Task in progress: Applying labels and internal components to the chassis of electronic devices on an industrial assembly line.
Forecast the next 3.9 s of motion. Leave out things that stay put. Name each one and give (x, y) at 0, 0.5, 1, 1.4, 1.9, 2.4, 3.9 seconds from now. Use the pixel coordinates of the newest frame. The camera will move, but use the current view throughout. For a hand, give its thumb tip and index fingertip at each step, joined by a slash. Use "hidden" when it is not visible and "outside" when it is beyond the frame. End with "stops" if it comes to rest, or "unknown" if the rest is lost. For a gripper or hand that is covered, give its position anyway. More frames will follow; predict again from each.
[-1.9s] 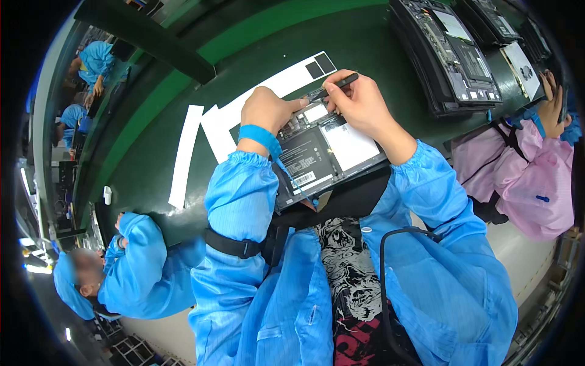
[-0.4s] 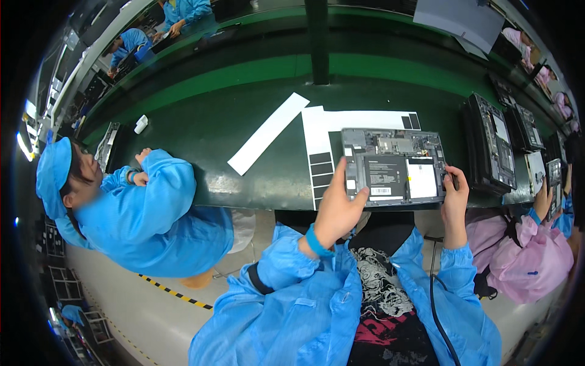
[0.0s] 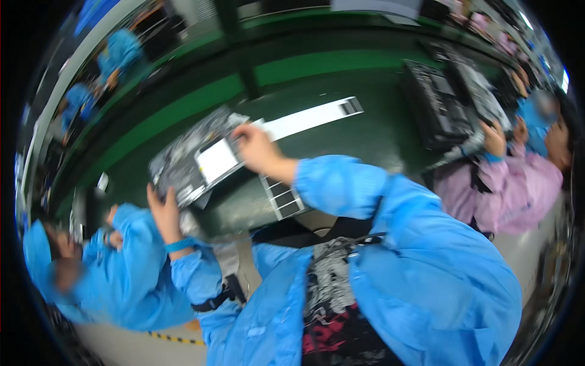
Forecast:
open tablet chassis with battery: (198, 157) (126, 210) stops
open tablet chassis with battery: (481, 93) (481, 93) (446, 92) (446, 93) (386, 87) (349, 154) (342, 163)
black tweezers: (390, 151) (359, 158) (469, 102) (475, 94) (470, 124) (413, 157) (300, 144)
left hand: (169, 189)/(150, 185) (269, 152)/(264, 135) (447, 121)/(429, 95) (448, 112)/(431, 90) (324, 84)/(324, 58) (308, 142)/(300, 116) (289, 188)/(280, 167)
right hand: (242, 141)/(236, 138) (350, 160)/(343, 164) (465, 103)/(463, 106) (468, 100)/(467, 102) (471, 109)/(466, 118) (400, 153)/(398, 152) (285, 146)/(294, 150)

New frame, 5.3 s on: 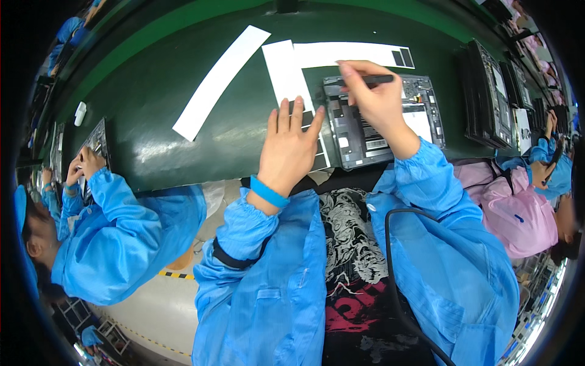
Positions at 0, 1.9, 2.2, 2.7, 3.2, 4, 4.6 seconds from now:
black tweezers: (367, 80) (399, 84) (398, 84) (397, 84) (405, 80) (336, 88) (381, 83)
black adhesive patch: (333, 81) (368, 84) (368, 85) (366, 83) (359, 81) hidden hidden
black adhesive patch: hidden (293, 105) (293, 105) (293, 105) (293, 105) (293, 105) (340, 90)
left hand: (310, 134)/(321, 108) (353, 122)/(353, 97) (354, 122)/(353, 96) (371, 124)/(361, 91) (332, 135)/(319, 100) (311, 138)/(315, 111) (313, 138)/(313, 113)
right hand: (345, 70)/(338, 65) (386, 75)/(380, 79) (385, 75)/(380, 79) (383, 75)/(378, 80) (397, 69)/(385, 75) (325, 85)/(318, 79) (370, 74)/(361, 68)

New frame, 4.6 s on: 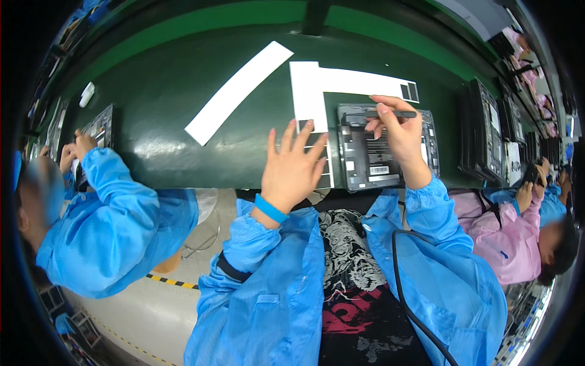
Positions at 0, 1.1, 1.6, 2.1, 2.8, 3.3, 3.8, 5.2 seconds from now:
black tweezers: (389, 114) (436, 119) stops
black adhesive patch: (353, 117) (422, 119) (423, 121) (418, 121) stops
left hand: (321, 159)/(323, 135) (410, 162)/(413, 140) (410, 149)/(409, 135) (407, 154)/(408, 137) (406, 116)/(407, 112) (408, 119)/(406, 118) (407, 118)/(401, 115) (405, 115)/(399, 113)
right hand: (381, 105)/(373, 98) (436, 112)/(433, 111) (439, 115)/(435, 114) (436, 113)/(432, 114) (436, 116)/(434, 116) stops

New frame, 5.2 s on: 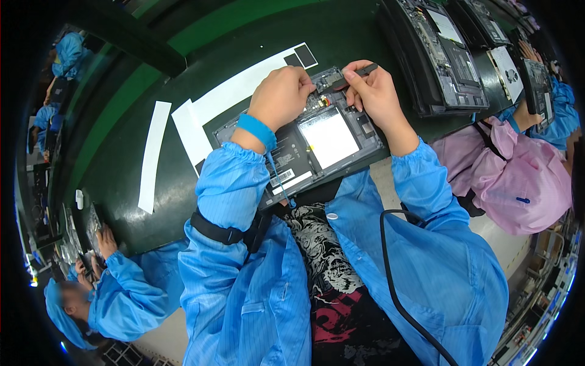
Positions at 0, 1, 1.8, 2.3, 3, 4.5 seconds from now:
left hand: (311, 87)/(305, 88) (312, 86)/(304, 87) (313, 87)/(304, 87) (313, 86)/(304, 85) (313, 89)/(304, 87) (286, 139)/(280, 119)

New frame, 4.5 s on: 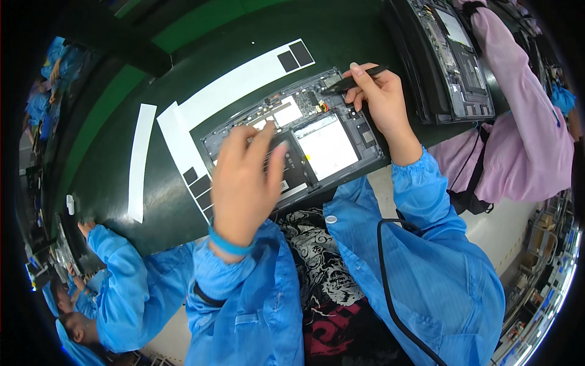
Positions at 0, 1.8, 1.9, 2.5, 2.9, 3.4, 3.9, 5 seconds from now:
black tweezers: (357, 77) (323, 32) (322, 32) (329, 31) (323, 32) (320, 34) (320, 34) (317, 73)
narrow black adhesive strip: hidden (303, 56) (303, 56) (303, 56) (303, 56) (303, 56) (300, 55) (282, 93)
left hand: (280, 149)/(273, 126) (307, 94)/(288, 65) (307, 95)/(287, 65) unknown
right hand: (354, 67)/(346, 76) (313, 27)/(310, 35) (313, 28)/(310, 36) (316, 29)/(311, 32) (313, 27)/(306, 28) (310, 30)/(308, 38) (310, 30)/(302, 28) (306, 71)/(299, 74)

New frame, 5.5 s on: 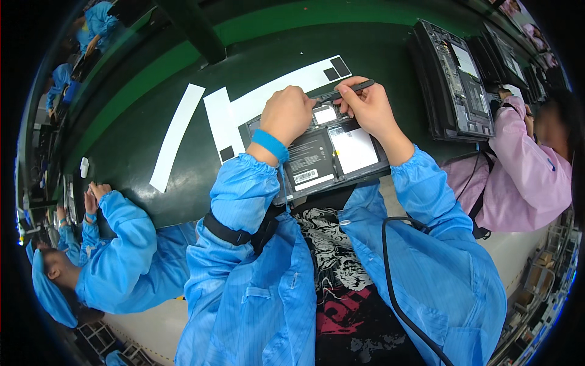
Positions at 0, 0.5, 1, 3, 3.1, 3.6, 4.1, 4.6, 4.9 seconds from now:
open tablet chassis with battery: (319, 145) (319, 145) (319, 145) (319, 145) (319, 145) (319, 146) (294, 144) (232, 159) (171, 128)
black tweezers: (348, 90) (348, 91) (347, 92) (359, 82) (361, 79) (401, 129) (416, 155) (359, 123) (243, 81)
left hand: (312, 102)/(303, 106) (315, 103)/(303, 107) (314, 105)/(301, 109) (319, 106)/(296, 102) (316, 103)/(295, 95) (279, 188)/(257, 157) (230, 205)/(202, 171) (179, 229)/(153, 204) (132, 185)/(118, 173)
right hand: (340, 88)/(335, 89) (339, 89)/(336, 91) (338, 90)/(336, 92) (357, 72)/(347, 78) (361, 69)/(349, 75) (392, 128)/(390, 114) (401, 147)/(407, 140) (339, 129)/(341, 119) (229, 87)/(220, 79)

